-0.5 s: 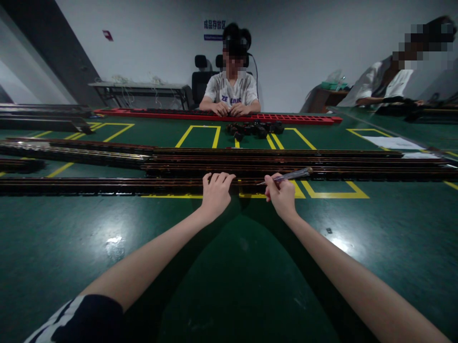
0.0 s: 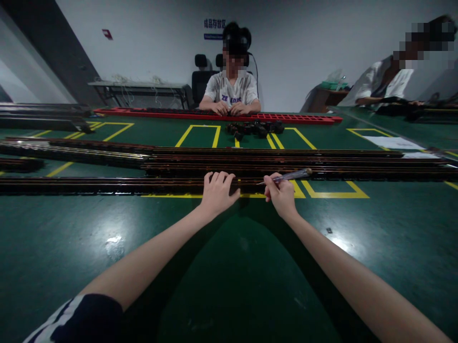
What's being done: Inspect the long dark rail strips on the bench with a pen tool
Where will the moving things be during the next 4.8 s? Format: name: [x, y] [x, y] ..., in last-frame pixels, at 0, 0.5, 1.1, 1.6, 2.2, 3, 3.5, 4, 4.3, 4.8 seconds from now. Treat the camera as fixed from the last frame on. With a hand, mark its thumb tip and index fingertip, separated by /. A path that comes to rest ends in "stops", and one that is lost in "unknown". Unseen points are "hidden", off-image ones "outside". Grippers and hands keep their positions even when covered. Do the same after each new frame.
clear pen-style screwdriver: [286, 176] [285, 177] [284, 176] [287, 177] [290, 177] [292, 175] [282, 188] [259, 194] [258, 191] [264, 188]
left hand: [239, 188]/[234, 177] [235, 186]/[234, 178] [230, 186]/[237, 177] stops
right hand: [264, 175]/[267, 187] [262, 176]/[266, 187] [262, 175]/[265, 186] [265, 174]/[267, 187] [270, 173]/[272, 187] [274, 173]/[274, 188] [272, 173]/[268, 174] [249, 186]/[245, 179] [249, 188]/[251, 185] [260, 187]/[259, 184]

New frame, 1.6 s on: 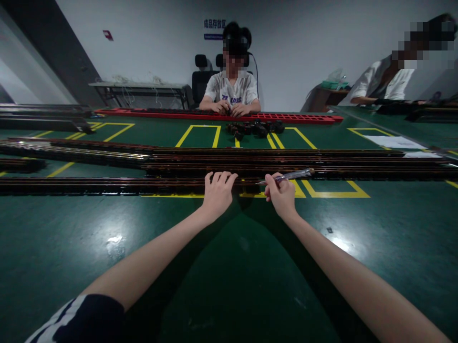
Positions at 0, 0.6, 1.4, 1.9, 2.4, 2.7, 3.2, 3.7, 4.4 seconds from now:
clear pen-style screwdriver: [288, 177] [290, 176] [293, 175] [283, 188] [260, 194] [259, 191] [264, 188] [260, 192] [266, 189]
right hand: [265, 174]/[267, 186] [270, 172]/[272, 187] [275, 173]/[274, 188] [272, 172]/[269, 174] [250, 186]/[245, 179] [250, 188]/[251, 185] [260, 187]/[259, 184] [253, 189]/[252, 183] [263, 189]/[261, 184]

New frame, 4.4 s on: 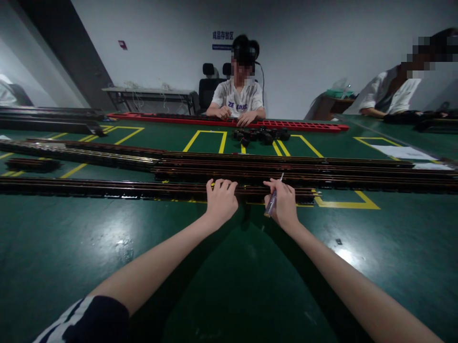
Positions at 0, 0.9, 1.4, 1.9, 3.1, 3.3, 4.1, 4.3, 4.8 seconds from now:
long dark rail strip with copper lines: [142, 191] [157, 190] [168, 191] [168, 191] [192, 193] [194, 192] [206, 193] [209, 193] [221, 193]
left hand: [231, 193]/[238, 185] [231, 193]/[238, 185] [230, 191]/[237, 182] [230, 192]/[237, 185] [230, 193]/[238, 186] [230, 194]/[238, 188] [236, 201]/[247, 188] [238, 200]/[248, 186] [234, 194]/[239, 184]
right hand: [270, 197]/[268, 191] [264, 199]/[269, 192] [269, 201]/[271, 192] [265, 198]/[268, 194] [265, 200]/[260, 195] [257, 197]/[259, 192] [260, 196]/[263, 192] [264, 197]/[261, 192] [266, 199]/[263, 194]

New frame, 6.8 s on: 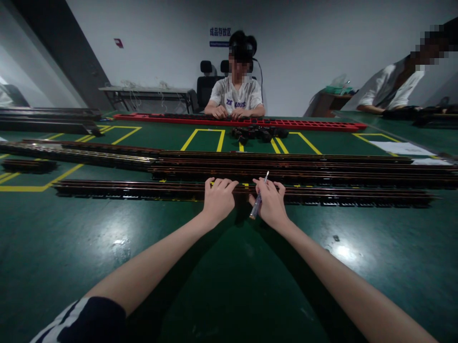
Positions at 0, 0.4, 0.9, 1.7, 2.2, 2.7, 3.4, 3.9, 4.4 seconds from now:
long dark rail strip with copper lines: [243, 193] [260, 194] [269, 194] [280, 195] stops
right hand: [254, 196]/[251, 188] [263, 198]/[254, 193] [259, 195]/[255, 190] [255, 197]/[253, 193] stops

